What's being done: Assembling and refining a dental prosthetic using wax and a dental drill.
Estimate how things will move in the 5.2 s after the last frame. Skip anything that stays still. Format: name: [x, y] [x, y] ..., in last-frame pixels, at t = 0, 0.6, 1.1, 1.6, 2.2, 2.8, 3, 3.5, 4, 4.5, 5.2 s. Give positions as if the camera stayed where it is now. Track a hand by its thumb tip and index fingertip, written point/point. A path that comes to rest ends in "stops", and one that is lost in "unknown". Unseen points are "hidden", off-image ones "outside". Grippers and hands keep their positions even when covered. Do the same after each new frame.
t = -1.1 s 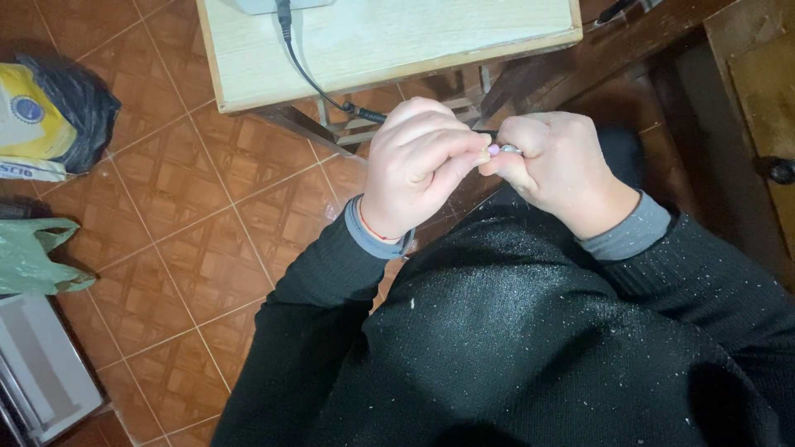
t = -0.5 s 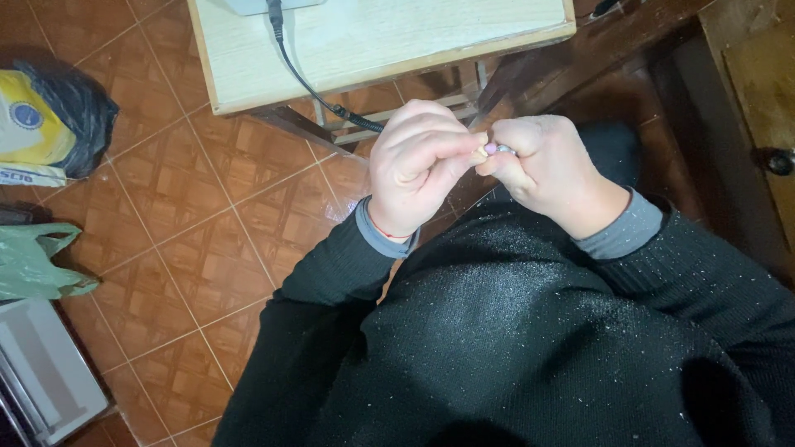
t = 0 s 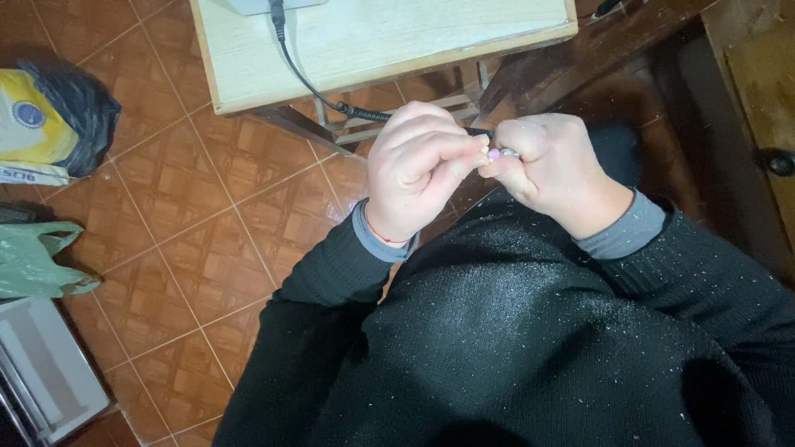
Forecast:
dental drill handpiece with pink bur: [509, 153] [509, 150] [507, 149] [507, 148] [508, 150] [541, 132] [537, 134] [564, 125] [561, 133] [564, 122] [345, 33]
left hand: [485, 155]/[478, 140] [482, 164]/[481, 147] [481, 158]/[477, 145] [483, 156]/[482, 144] [483, 156]/[483, 144] [486, 145]/[476, 129] [484, 148]/[490, 125] [458, 109]/[449, 104] outside outside/[335, 0] [375, 80]/[370, 80]
right hand: [472, 161]/[509, 155] [470, 169]/[509, 152] [469, 162]/[507, 152] [473, 156]/[502, 159] [474, 156]/[502, 159] [494, 141]/[485, 137] [491, 142]/[487, 143] [523, 92]/[540, 74] [518, 102]/[537, 92] [528, 80]/[553, 71] [413, 101]/[402, 41]

